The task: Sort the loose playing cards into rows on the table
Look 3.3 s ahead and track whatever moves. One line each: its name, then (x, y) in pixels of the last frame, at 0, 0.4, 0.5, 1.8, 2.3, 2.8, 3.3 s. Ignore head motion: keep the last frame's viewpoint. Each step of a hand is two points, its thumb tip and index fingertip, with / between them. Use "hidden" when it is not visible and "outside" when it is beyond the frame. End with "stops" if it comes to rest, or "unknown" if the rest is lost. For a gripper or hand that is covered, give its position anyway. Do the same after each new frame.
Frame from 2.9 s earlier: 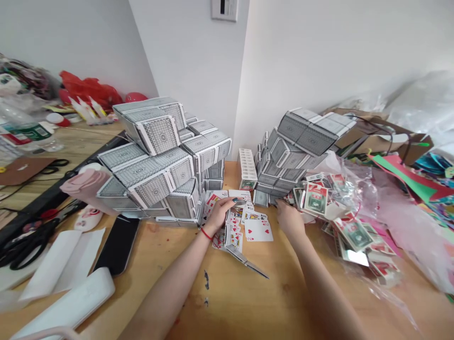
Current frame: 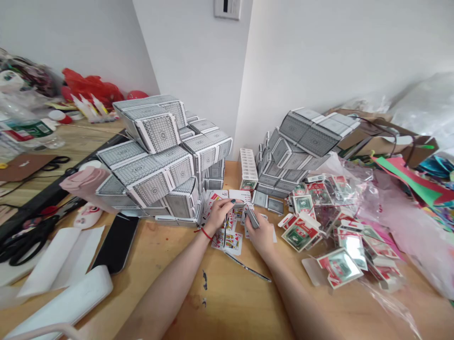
left hand: (234, 202)/(242, 202) (235, 202)/(242, 204) (235, 203)/(242, 204) (236, 208)/(243, 208) (239, 207)/(236, 218) (237, 203)/(236, 214) (235, 204)/(240, 208)
right hand: (249, 218)/(246, 214) (248, 218)/(247, 218) (247, 218)/(247, 219) (248, 220)/(247, 222) (247, 220)/(246, 222) (245, 222)/(244, 221) (249, 215)/(240, 222)

